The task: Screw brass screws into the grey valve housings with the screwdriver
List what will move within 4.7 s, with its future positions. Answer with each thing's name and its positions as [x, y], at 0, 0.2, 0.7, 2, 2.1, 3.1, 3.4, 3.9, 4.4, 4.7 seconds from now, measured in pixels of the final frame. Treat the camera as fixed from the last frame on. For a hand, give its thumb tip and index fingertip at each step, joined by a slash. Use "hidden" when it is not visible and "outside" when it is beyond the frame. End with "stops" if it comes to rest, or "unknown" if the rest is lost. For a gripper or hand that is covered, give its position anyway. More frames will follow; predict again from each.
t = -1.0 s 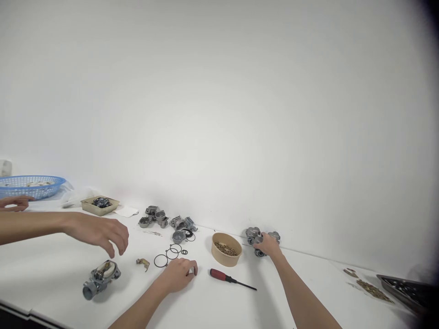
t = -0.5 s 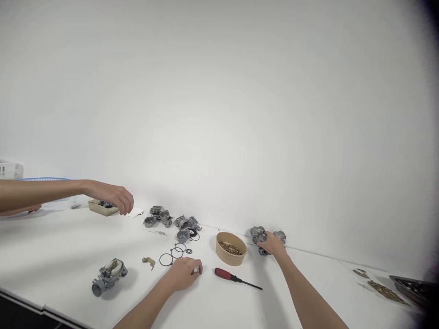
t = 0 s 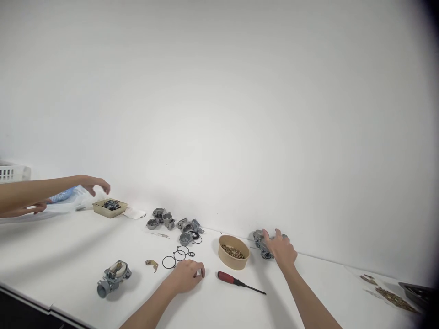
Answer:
grey valve housing with white insert: [114, 278] [114, 278] [120, 273] [219, 279] [219, 279] [219, 279] [215, 276] [219, 277] stops
grey metal housing cover: [169, 222] [169, 222] [169, 222] [173, 221] [172, 222] [243, 252] [247, 258] [220, 266] stops
left hand: [198, 275]/[204, 276] [195, 266]/[200, 265] [123, 280]/[131, 262] [173, 225]/[171, 217] [171, 223]/[170, 217] [232, 259]/[235, 251] [213, 285]/[218, 262] [219, 288]/[216, 263] [222, 291]/[216, 265] [221, 293]/[219, 261]

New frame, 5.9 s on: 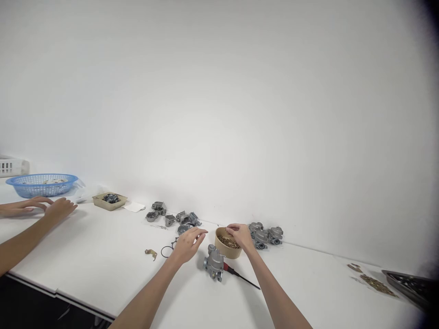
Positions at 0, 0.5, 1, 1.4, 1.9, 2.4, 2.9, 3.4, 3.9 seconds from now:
small brass screw: hidden hidden [215, 246] [211, 261] [209, 265] [209, 264] [209, 264] [208, 259] [209, 259]
small brass screw: hidden hidden hidden [230, 243] [227, 251] [224, 259] [222, 254] [225, 260] [225, 262]
left hand: [204, 235]/[209, 233] [207, 238]/[211, 235] [215, 248]/[218, 246] [210, 261]/[214, 262] [209, 268]/[212, 267] [209, 267]/[212, 265] [212, 266]/[212, 266] [207, 259]/[209, 260] [206, 256]/[211, 262]
right hand: [227, 229]/[226, 231] [231, 231]/[231, 233] [218, 246]/[217, 247] [230, 247]/[229, 241] [234, 285]/[226, 285] [230, 261]/[227, 266] [221, 251]/[223, 254] [225, 259]/[226, 260] [226, 262]/[224, 262]

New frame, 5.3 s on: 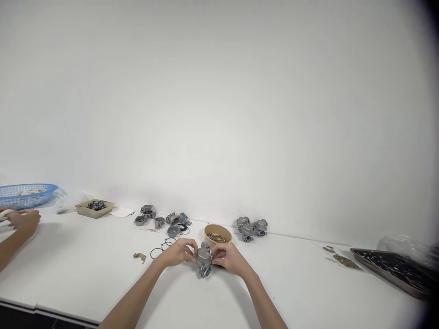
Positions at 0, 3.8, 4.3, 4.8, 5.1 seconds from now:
left hand: [195, 262]/[197, 255] [196, 273]/[197, 248] [196, 273]/[197, 249] [197, 268]/[197, 248] [195, 268]/[200, 244]

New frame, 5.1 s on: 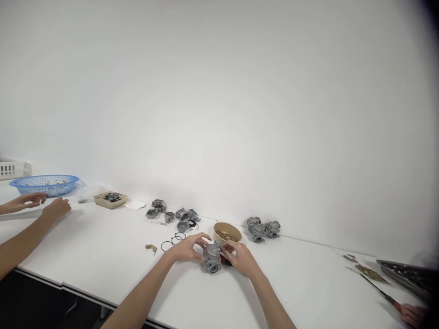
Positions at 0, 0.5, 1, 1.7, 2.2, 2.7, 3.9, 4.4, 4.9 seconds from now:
red-handled screwdriver: [226, 260] [244, 249] [226, 236] [225, 237] stops
left hand: [205, 266]/[210, 243] [213, 272]/[217, 246] [213, 273]/[219, 250] [212, 270]/[219, 250] [219, 272]/[222, 252] [220, 275]/[219, 246] [216, 270]/[221, 249] stops
right hand: [224, 251]/[223, 253] [239, 239]/[236, 224] [229, 229]/[229, 214] [229, 230]/[227, 215] [222, 230]/[222, 217] [224, 229]/[223, 216] stops

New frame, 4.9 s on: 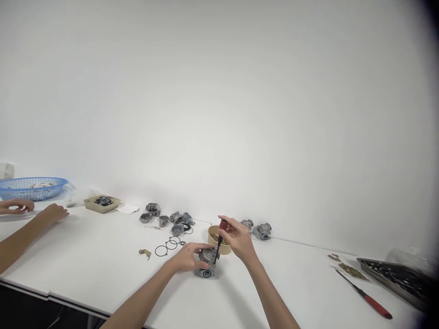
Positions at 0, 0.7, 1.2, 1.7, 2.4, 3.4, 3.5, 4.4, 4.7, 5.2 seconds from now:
red-handled screwdriver: [220, 239] [219, 238] [217, 238] [214, 230] [209, 235] [211, 235] [211, 235] [209, 244] [212, 235] [212, 237]
left hand: [209, 269]/[214, 247] [208, 269]/[213, 247] [208, 269]/[213, 247] [208, 279]/[210, 251] [206, 280]/[208, 249] [209, 279]/[211, 251] stops
right hand: [220, 229]/[218, 218] [218, 230]/[217, 218] [216, 230]/[217, 218] [217, 222]/[220, 210] [209, 226]/[211, 214] [212, 224]/[213, 215] [213, 224]/[212, 214] [216, 228]/[209, 220] [219, 223]/[215, 215] [218, 225]/[214, 216]

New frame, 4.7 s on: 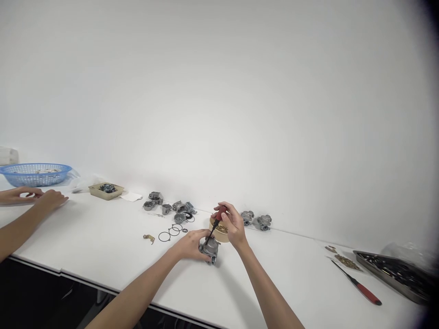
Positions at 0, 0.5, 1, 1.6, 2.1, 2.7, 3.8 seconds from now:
right hand: [223, 213]/[219, 205] [222, 215]/[218, 206] [211, 217]/[208, 207] [211, 218]/[206, 207] [213, 219]/[208, 209] [216, 217]/[212, 207] [217, 220]/[215, 206]

